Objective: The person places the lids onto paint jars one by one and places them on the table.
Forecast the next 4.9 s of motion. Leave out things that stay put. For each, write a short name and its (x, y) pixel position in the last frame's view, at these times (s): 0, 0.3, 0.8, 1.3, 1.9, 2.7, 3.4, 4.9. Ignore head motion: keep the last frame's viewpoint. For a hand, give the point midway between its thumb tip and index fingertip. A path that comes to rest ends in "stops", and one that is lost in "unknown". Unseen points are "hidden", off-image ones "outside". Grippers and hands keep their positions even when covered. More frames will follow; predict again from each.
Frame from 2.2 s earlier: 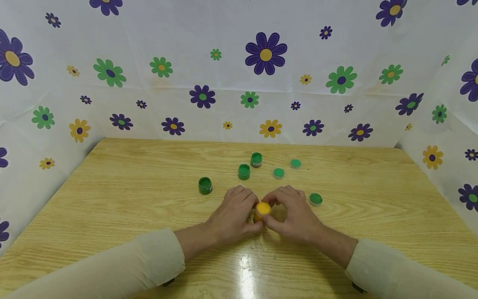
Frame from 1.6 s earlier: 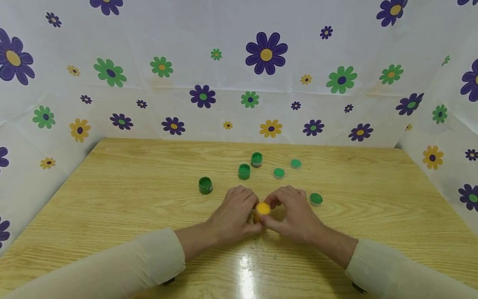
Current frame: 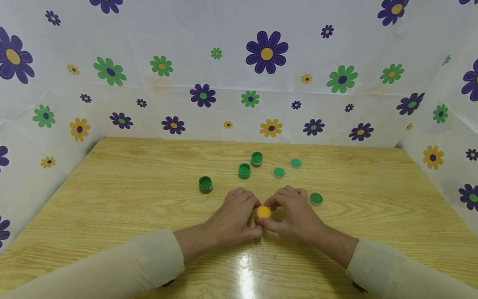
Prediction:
yellow paint jar with lid: (263, 213) (268, 209) (283, 198) (290, 189) (309, 176) (328, 172) stops
dark green paint jar: (205, 185) (205, 185) (205, 185) (205, 185) (205, 185) (205, 185) (206, 185) (231, 200)
dark green lid: (316, 199) (316, 199) (316, 199) (316, 199) (316, 199) (316, 199) (315, 197) (280, 202)
left hand: (251, 214) (245, 209) (220, 195) (199, 183) (198, 186) (201, 185) (201, 186) (224, 201)
right hand: (254, 211) (259, 207) (273, 196) (279, 188) (298, 175) (315, 168) (301, 192) (268, 202)

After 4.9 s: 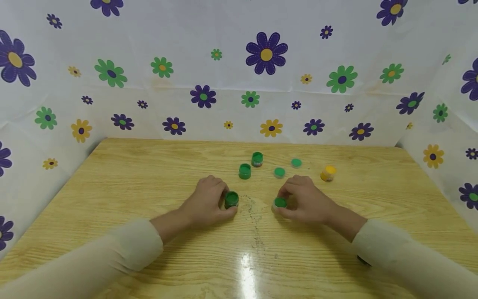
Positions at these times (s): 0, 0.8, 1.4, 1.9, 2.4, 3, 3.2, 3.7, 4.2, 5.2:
dark green paint jar: (232, 200) (258, 210) stops
dark green lid: (281, 202) (263, 199) (266, 193) (261, 196) (264, 197) (262, 200) stops
left hand: (225, 201) (249, 211) (247, 204) stops
right hand: (268, 202) (254, 196) (254, 192) (250, 194) (252, 196) stops

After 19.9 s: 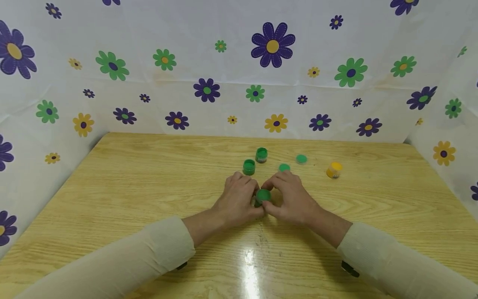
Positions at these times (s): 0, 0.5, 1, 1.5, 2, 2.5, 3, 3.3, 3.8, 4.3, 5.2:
dark green paint jar: (261, 200) (261, 200) (261, 200) (261, 200) (262, 200) (262, 201) (277, 199) (287, 197) (297, 190) (307, 181) (315, 167)
dark green lid: (263, 195) (263, 195) (264, 195) (264, 195) (264, 195) (263, 196) (278, 195) (289, 192) (299, 186) (308, 177) (316, 163)
left hand: (252, 199) (253, 199) (253, 199) (254, 199) (254, 199) (251, 202) (245, 192) (238, 185) (237, 175) (237, 169) (239, 170)
right hand: (254, 194) (256, 195) (255, 194) (255, 194) (256, 196) (255, 197) (269, 196) (278, 193) (288, 186) (297, 177) (305, 164)

